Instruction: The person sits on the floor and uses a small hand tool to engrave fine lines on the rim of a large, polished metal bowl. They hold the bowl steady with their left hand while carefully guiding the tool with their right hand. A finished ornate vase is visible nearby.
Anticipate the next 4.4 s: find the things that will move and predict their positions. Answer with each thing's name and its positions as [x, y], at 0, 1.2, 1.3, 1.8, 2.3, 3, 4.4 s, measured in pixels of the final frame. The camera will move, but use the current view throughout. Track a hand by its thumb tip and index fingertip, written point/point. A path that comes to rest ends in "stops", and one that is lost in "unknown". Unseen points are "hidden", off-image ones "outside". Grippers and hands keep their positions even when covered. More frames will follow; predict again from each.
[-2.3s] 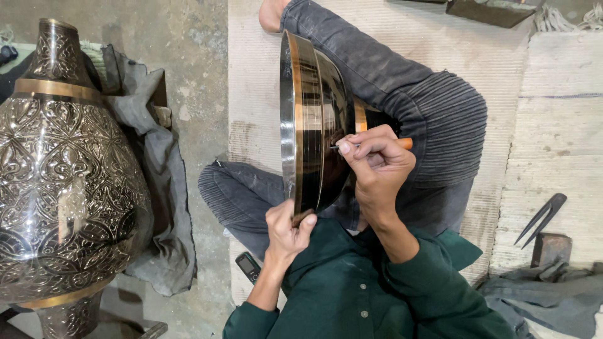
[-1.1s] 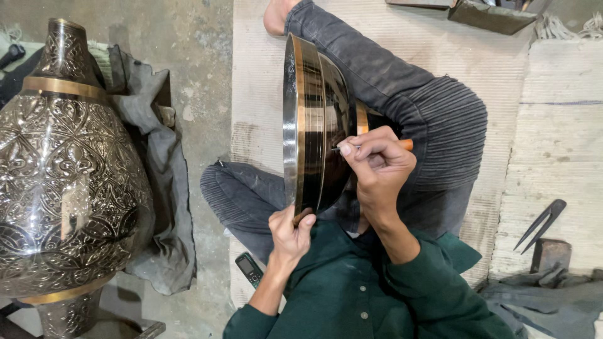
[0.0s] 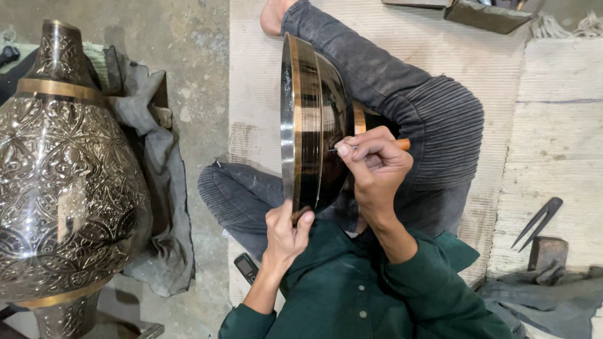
left hand: [313, 208]/[306, 202] [310, 206]/[306, 202] [309, 206]/[306, 206] [310, 196]/[310, 197] [311, 195]/[307, 193] [310, 200]/[309, 196] [312, 187]/[312, 191]

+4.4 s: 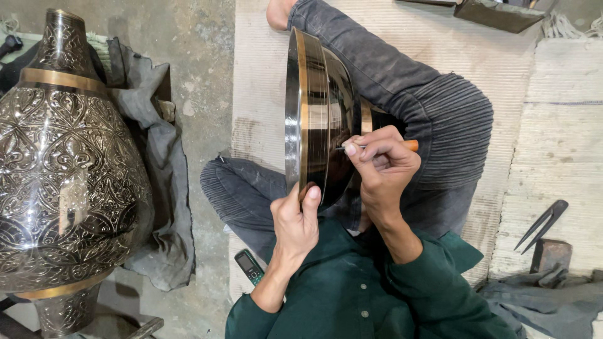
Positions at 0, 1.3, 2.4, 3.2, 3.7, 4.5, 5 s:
left hand: [315, 185]/[315, 189] [314, 185]/[314, 189] [316, 209]/[311, 208] [317, 203]/[312, 206] [317, 198]/[316, 196] [318, 191]/[317, 192] [317, 190]/[317, 191]
right hand: [349, 145]/[361, 157] [349, 141]/[361, 153] [351, 134]/[362, 145] [351, 137]/[364, 149] [352, 137]/[364, 148] [353, 137]/[364, 149] [353, 144]/[364, 157]

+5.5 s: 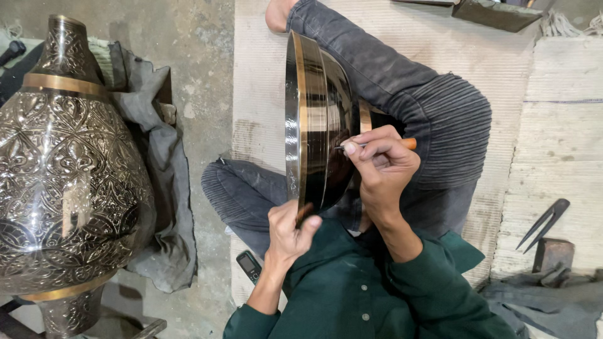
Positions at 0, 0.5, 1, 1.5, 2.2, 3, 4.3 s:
left hand: [321, 216]/[310, 208] [316, 203]/[313, 207] [315, 182]/[312, 202] [315, 210]/[310, 211] [312, 187]/[313, 195] [315, 205]/[313, 206] [314, 205]/[313, 205]

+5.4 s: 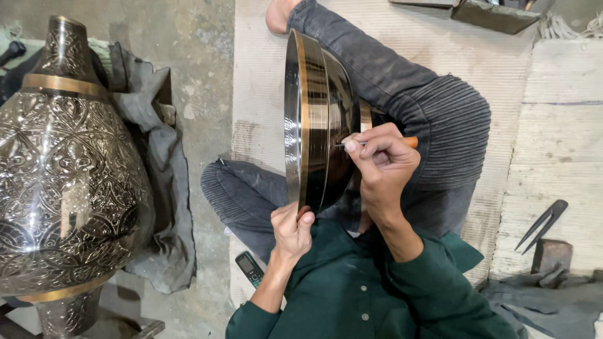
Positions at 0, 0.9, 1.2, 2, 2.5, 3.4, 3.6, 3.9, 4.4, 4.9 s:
left hand: [313, 211]/[307, 215] [315, 202]/[309, 208] [314, 206]/[308, 212] [315, 193]/[310, 204] [315, 203]/[313, 203] [315, 206]/[311, 205] [315, 203]/[313, 204] [315, 187]/[316, 192] [318, 208]/[312, 204] [317, 194]/[316, 194]

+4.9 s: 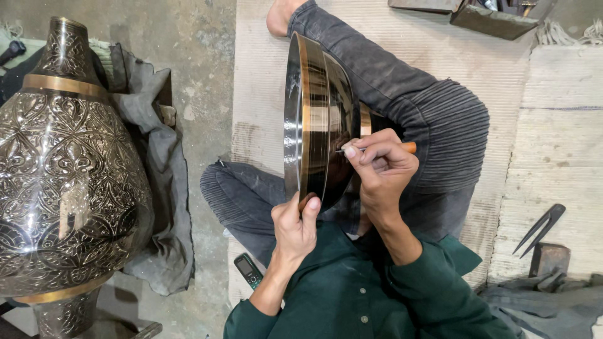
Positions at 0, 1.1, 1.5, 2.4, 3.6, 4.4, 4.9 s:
left hand: [317, 195]/[316, 195] [314, 200]/[312, 201] [316, 184]/[315, 193] [318, 209]/[313, 207] [317, 206]/[314, 206] [320, 204]/[316, 201] [319, 198]/[318, 195]
right hand: [349, 148]/[362, 161] [349, 148]/[361, 161] [351, 146]/[362, 158] [350, 138]/[362, 147] [351, 143]/[362, 154] stops

